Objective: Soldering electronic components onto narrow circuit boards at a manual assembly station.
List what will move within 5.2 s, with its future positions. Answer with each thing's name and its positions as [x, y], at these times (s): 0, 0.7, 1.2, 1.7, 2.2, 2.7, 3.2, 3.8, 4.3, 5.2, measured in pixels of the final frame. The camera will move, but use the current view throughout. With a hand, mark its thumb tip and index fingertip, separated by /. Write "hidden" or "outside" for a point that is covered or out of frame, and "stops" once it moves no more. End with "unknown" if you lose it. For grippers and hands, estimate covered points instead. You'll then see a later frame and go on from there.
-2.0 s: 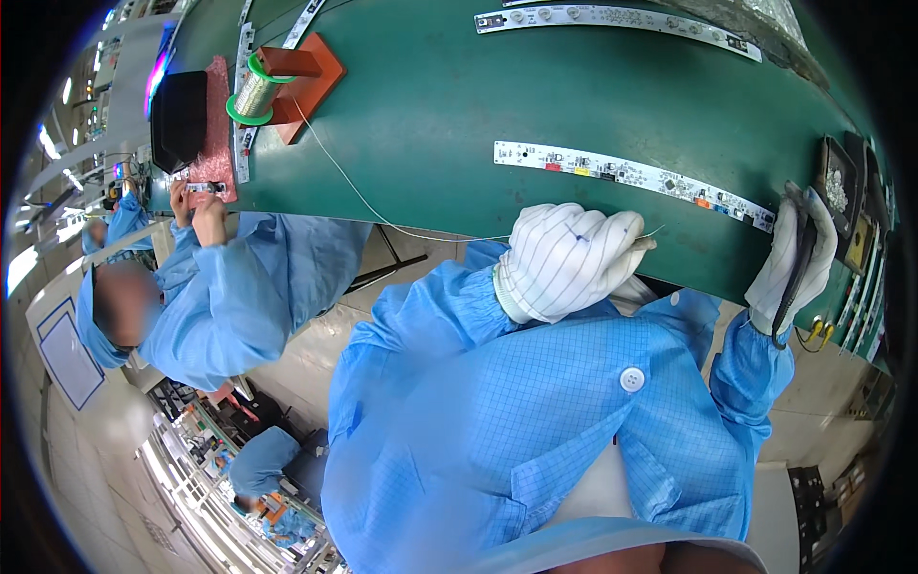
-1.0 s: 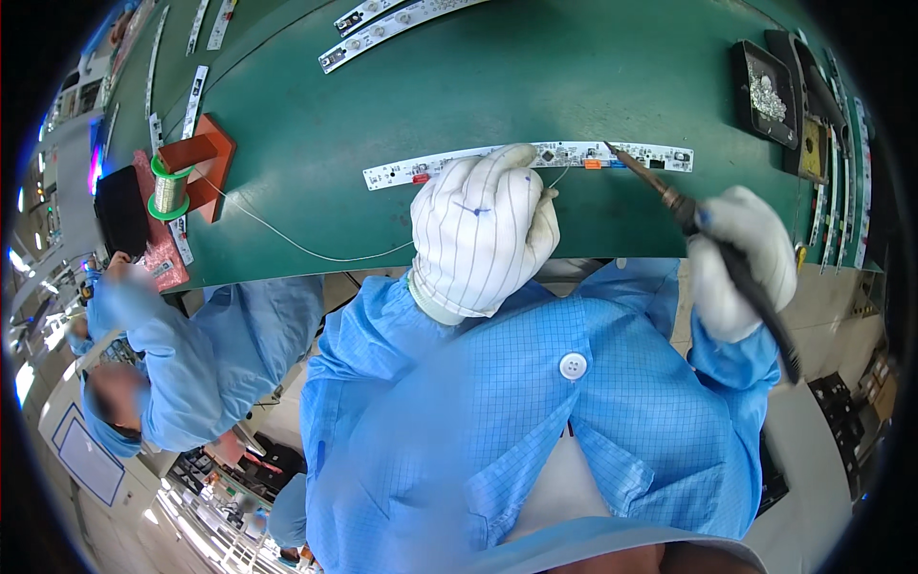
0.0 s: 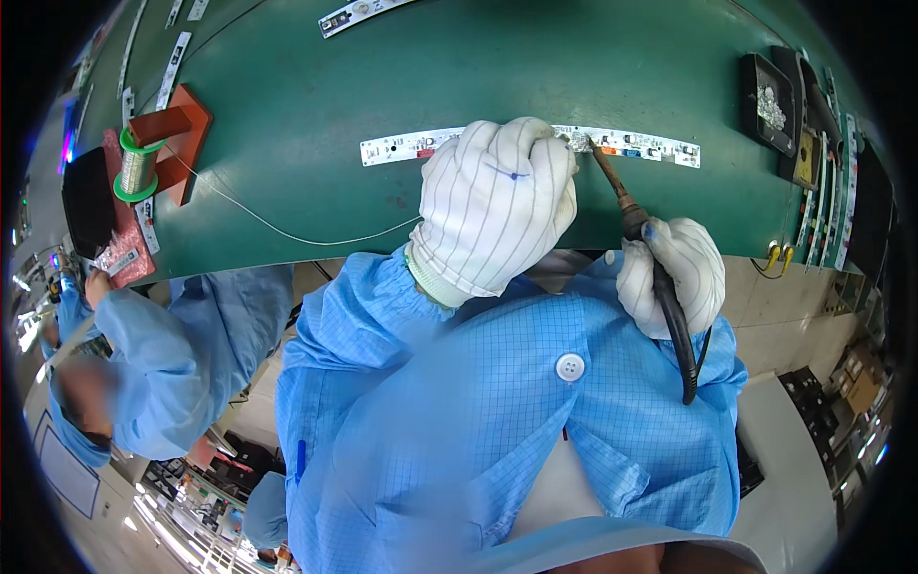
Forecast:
soldering iron: [645, 244] [719, 260] [758, 241] [680, 258] [675, 251] [668, 249] [708, 259] [754, 186] stops
solder wire: [323, 244] [325, 239] [384, 203] [371, 188] [349, 193] [336, 200] [338, 201] [376, 167] [378, 166] [369, 171]
narrow white circuit board: [531, 139] [539, 137] [551, 132] [539, 133] stops
left hand: [545, 162]/[552, 138] [552, 182]/[557, 158] [573, 172]/[579, 160] [588, 125]/[588, 110] [586, 132]/[578, 125] [582, 131]/[571, 126] [568, 139]/[566, 131] [604, 144]/[610, 132] stops
right hand: [635, 240]/[646, 224] [714, 256]/[736, 244] [748, 239]/[754, 231] [661, 264]/[687, 249] [660, 253]/[688, 242] [651, 259]/[679, 242] [712, 264]/[716, 253] [769, 189]/[761, 170] [763, 180]/[754, 159] [764, 182]/[759, 163]

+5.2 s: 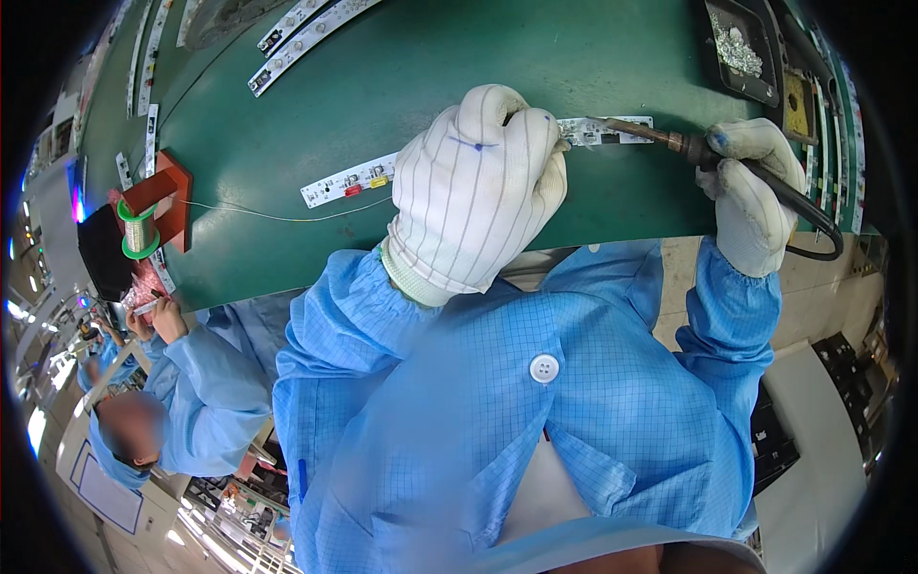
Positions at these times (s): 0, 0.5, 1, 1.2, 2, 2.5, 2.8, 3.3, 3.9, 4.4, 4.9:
soldering iron: [713, 156] [705, 153] [781, 144] [770, 136] [728, 129] [761, 130] [763, 135] [760, 128] [732, 148] [734, 146] [714, 159]
solder wire: [308, 220] [309, 215] [246, 273] [221, 283] [206, 271] [201, 264] [203, 263] [200, 270] [183, 299] [179, 303] [197, 179]
narrow white circuit board: [480, 142] [480, 142] [480, 142] [489, 123] [493, 114] [490, 102] [496, 101] [486, 101] [454, 119] [451, 122] [176, 335]
left hand: [540, 144]/[535, 134] [546, 142]/[540, 132] [391, 179]/[385, 168] [315, 177]/[310, 173] [311, 151]/[300, 161] [275, 157]/[254, 158] [278, 159]/[255, 155] [275, 176]/[248, 163] [263, 207]/[235, 197] [259, 210]/[234, 198] [112, 343]/[99, 341]
right hand: [726, 154]/[719, 132] [717, 151]/[706, 127] [769, 135]/[777, 118] [750, 125]/[759, 103] [690, 114]/[709, 100] [722, 137]/[752, 112] [721, 142]/[757, 119] [708, 138]/[751, 116] [693, 127]/[715, 94] [696, 127]/[717, 96] [683, 151]/[689, 115]

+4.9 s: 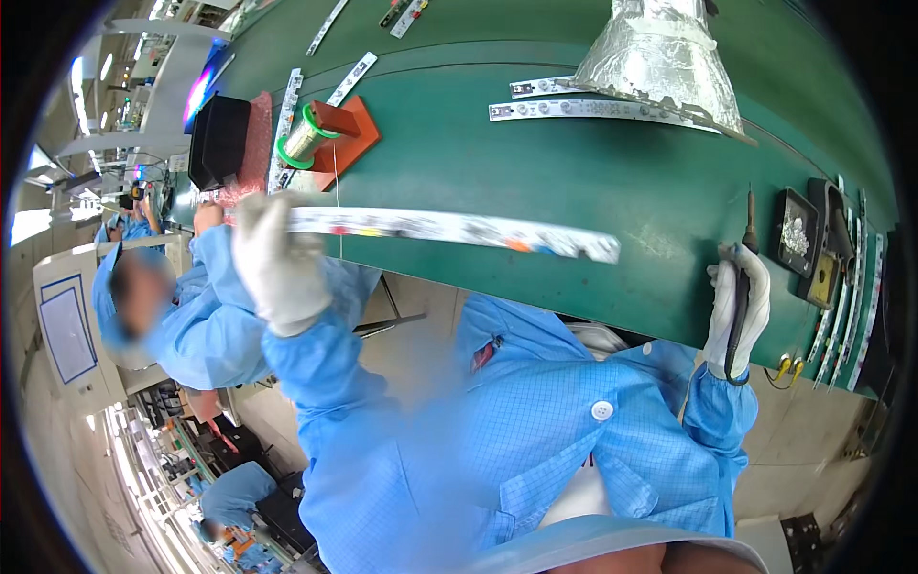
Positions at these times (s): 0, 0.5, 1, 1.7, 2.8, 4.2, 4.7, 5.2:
soldering iron: [743, 273] [749, 270] [746, 281] [758, 282] [756, 280] [662, 318] [665, 319] [717, 327]
solder wire: [438, 151] [484, 102] [323, 230] [389, 259] [472, 254] stops
narrow white circuit board: [452, 228] outside outside stops
narrow white circuit board: [610, 109] [610, 109] [601, 115] [623, 236] [623, 236] [607, 237] stops
left hand: [301, 205]/[291, 193] [456, 1]/outside [495, 133]/[484, 123] [529, 276]/[511, 270] [609, 283]/[612, 272] [614, 255]/[614, 246] [615, 252]/[615, 244] [613, 263]/[617, 251]
right hand: [727, 266]/[735, 246] [734, 264]/[738, 245] [730, 273]/[736, 255] [747, 263]/[758, 248] [751, 279]/[762, 267] [656, 313]/[666, 307] [657, 316]/[667, 310] [711, 326]/[722, 323]

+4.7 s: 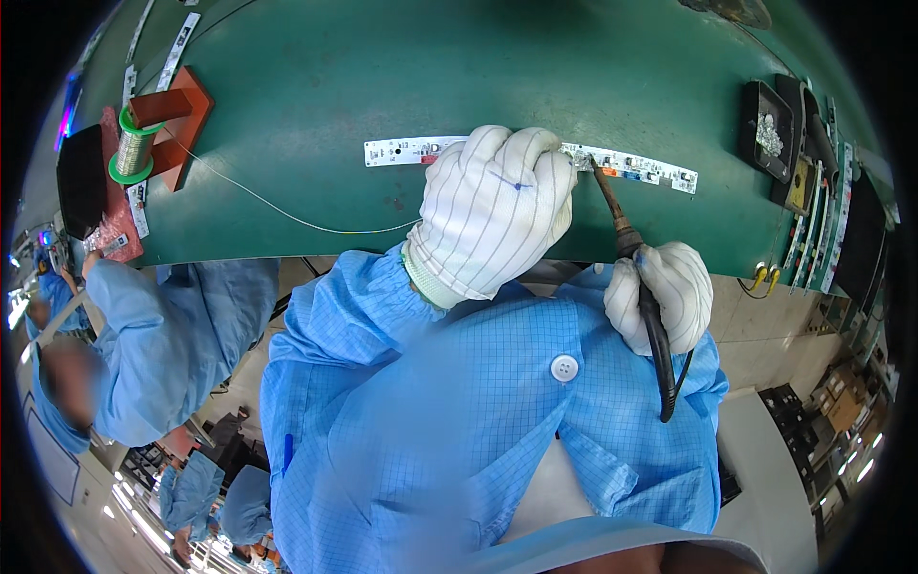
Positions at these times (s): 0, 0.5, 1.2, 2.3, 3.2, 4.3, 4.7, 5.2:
soldering iron: [637, 265] [712, 271] [766, 246] [733, 196] [803, 219] [770, 184] [776, 187] [791, 194]
solder wire: [330, 231] [328, 225] [367, 196] [367, 166] [353, 167] [258, 190] [258, 187] [253, 171]
narrow white circuit board: [534, 152] [541, 151] [572, 151] [542, 153] [542, 153] [588, 122] [589, 118] [598, 123]
left hand: [548, 173]/[547, 161] [547, 189]/[551, 172] [538, 195]/[546, 185] [585, 180]/[594, 161] [541, 179]/[544, 165] [366, 114]/[343, 113] [369, 115]/[343, 108] [366, 90]/[351, 89]
right hand: [624, 259]/[641, 254] [703, 268]/[719, 266] [763, 250]/[775, 237] [734, 202]/[734, 186] [794, 214]/[801, 203] [735, 183]/[759, 172] [735, 187]/[769, 180] [751, 218]/[790, 192]

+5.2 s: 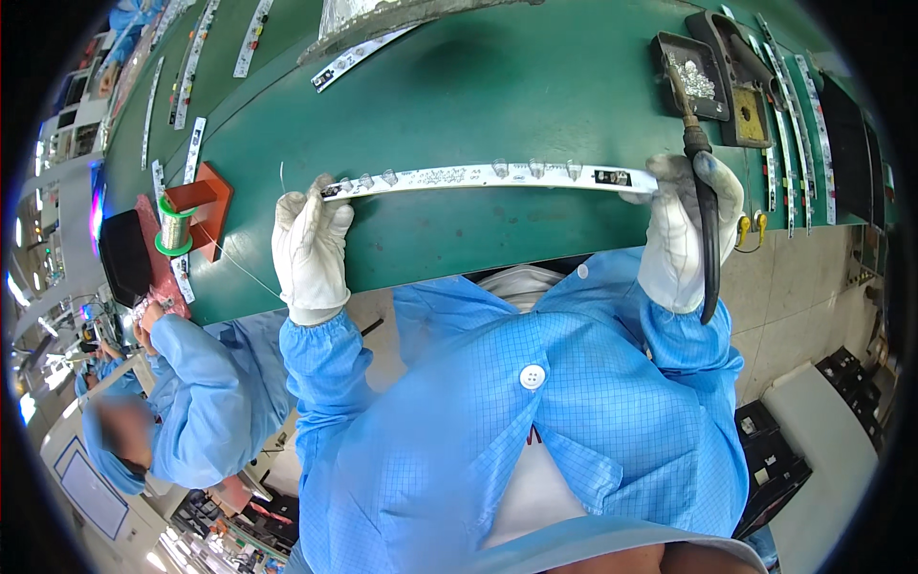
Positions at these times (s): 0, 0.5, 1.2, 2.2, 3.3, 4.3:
soldering iron: [700, 158] [716, 158] [730, 162] [694, 179] [627, 182] [656, 205]
solder wire: [251, 276] [253, 274] [226, 269] [206, 300] [287, 173] [264, 348]
narrow white circuit board: [480, 175] [483, 177] [466, 193] [415, 222] [236, 22] hidden
narrow white circuit board: [363, 52] [363, 52] [363, 52] [363, 52] [363, 52] [486, 212]
left hand: [315, 197]/[306, 197] [324, 184]/[317, 183] [299, 251]/[272, 235] [267, 284]/[248, 276] [286, 65]/[256, 72] [365, 292]/[358, 308]
right hand: [659, 202]/[701, 155] [657, 216]/[716, 155] [699, 183]/[734, 151] [666, 179]/[681, 147] [600, 196]/[602, 174] [627, 190]/[642, 163]

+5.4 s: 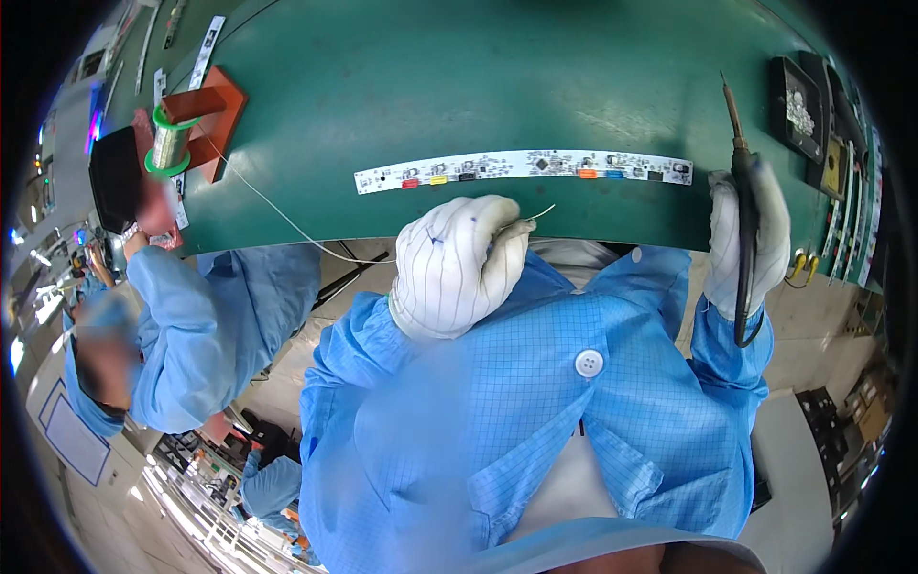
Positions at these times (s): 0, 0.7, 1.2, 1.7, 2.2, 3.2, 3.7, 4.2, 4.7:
soldering iron: [744, 179] [740, 207] [727, 194] [724, 186] [724, 184] [808, 177] [734, 162] [772, 164] [788, 169]
solder wire: [323, 247] [357, 218] [361, 206] [362, 208] [362, 209] [296, 207] [281, 213] [271, 175] [277, 160]
narrow white circuit board: [525, 164] [525, 164] [524, 164] [522, 165] [523, 163] [534, 144] [541, 137] [571, 130] [581, 128]
left hand: [513, 230]/[511, 212] [582, 201]/[584, 184] [577, 183]/[579, 171] [578, 184]/[580, 162] [580, 186]/[585, 162] [422, 174]/[423, 168] [378, 147]/[369, 156] [347, 147]/[332, 146] [362, 148]/[336, 144]
right hand: [722, 187]/[744, 164] [744, 217]/[743, 188] [728, 199]/[724, 177] [728, 191]/[719, 170] [727, 189]/[723, 168] [796, 176]/[808, 158] [711, 152]/[719, 132] [740, 177]/[766, 154] [748, 186]/[785, 166]

